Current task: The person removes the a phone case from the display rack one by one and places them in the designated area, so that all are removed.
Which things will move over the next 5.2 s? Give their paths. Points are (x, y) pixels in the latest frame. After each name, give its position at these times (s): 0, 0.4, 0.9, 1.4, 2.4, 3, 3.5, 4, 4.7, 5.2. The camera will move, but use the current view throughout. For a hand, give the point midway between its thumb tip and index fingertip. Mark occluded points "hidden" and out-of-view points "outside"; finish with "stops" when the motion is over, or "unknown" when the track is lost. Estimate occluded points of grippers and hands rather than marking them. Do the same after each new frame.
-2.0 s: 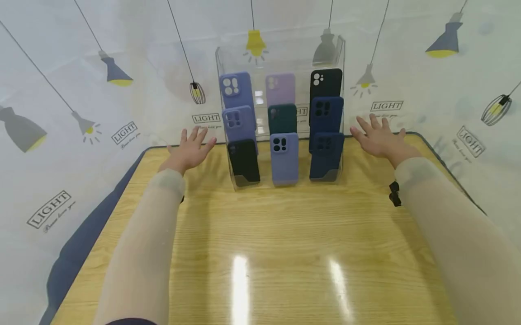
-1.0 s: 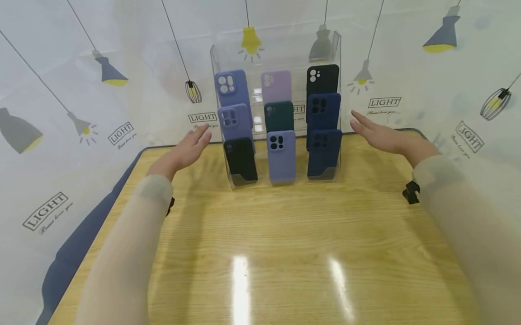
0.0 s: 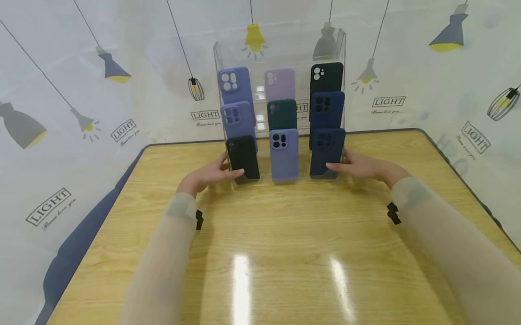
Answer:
navy blue phone case: (326, 153) (326, 153) (326, 153) (326, 153) (326, 153) (321, 157) (317, 139) (276, 161) (242, 217) (234, 219)

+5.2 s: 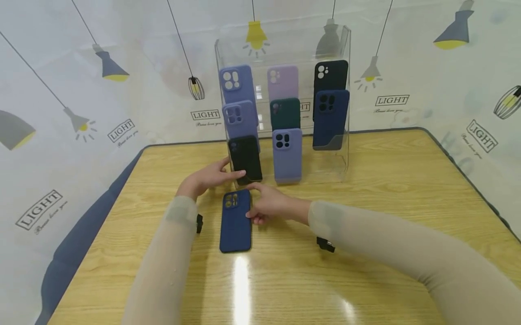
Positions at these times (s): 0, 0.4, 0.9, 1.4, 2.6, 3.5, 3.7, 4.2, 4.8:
right hand: (247, 200) (248, 201) (249, 201) (254, 189) (296, 138) (295, 145) (295, 145) (294, 147) (294, 135)

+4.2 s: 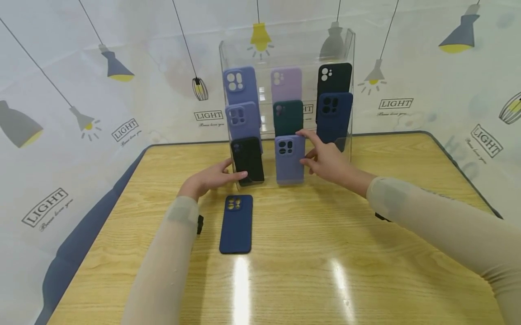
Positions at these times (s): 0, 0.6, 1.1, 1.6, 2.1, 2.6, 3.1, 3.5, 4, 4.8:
lavender phone case: (290, 159) (287, 148) (275, 172) (271, 198) (269, 211) (270, 223) stops
right hand: (297, 149) (297, 136) (285, 156) (280, 177) (277, 189) (278, 201) (277, 201) (275, 199) (275, 200) (274, 189)

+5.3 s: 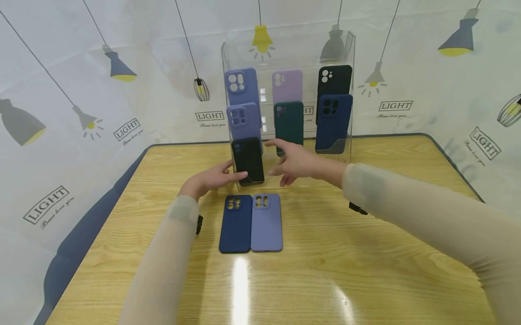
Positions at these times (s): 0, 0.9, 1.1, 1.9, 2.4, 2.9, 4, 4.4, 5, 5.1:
black phone case: (247, 162) (248, 161) (248, 161) (249, 162) (248, 163) (249, 163) (272, 169) (293, 198) (301, 219) (301, 220)
right hand: (267, 159) (256, 153) (258, 152) (258, 154) (256, 156) (257, 156) (280, 159) (296, 182) (308, 202) (307, 202)

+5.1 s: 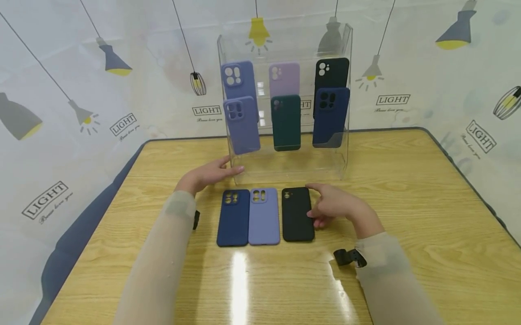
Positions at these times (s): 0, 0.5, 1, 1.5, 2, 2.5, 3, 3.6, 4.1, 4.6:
right hand: (305, 196) (301, 196) (301, 197) (302, 197) (306, 187) (316, 151) (337, 103) (342, 102) (333, 105) (334, 109)

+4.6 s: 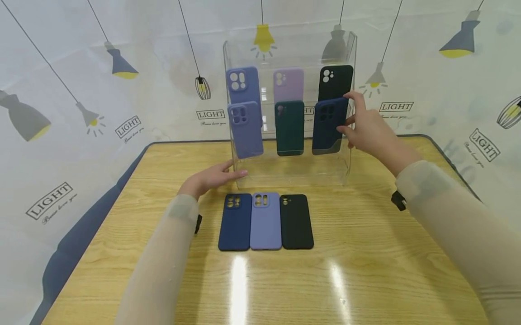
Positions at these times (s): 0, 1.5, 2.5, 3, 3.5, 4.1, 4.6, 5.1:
navy blue phone case: (329, 125) (334, 107) (334, 148) (331, 190) (333, 213) (330, 218) stops
right hand: (338, 114) (346, 95) (345, 130) (337, 169) (336, 190) (333, 196) (330, 196) (329, 195)

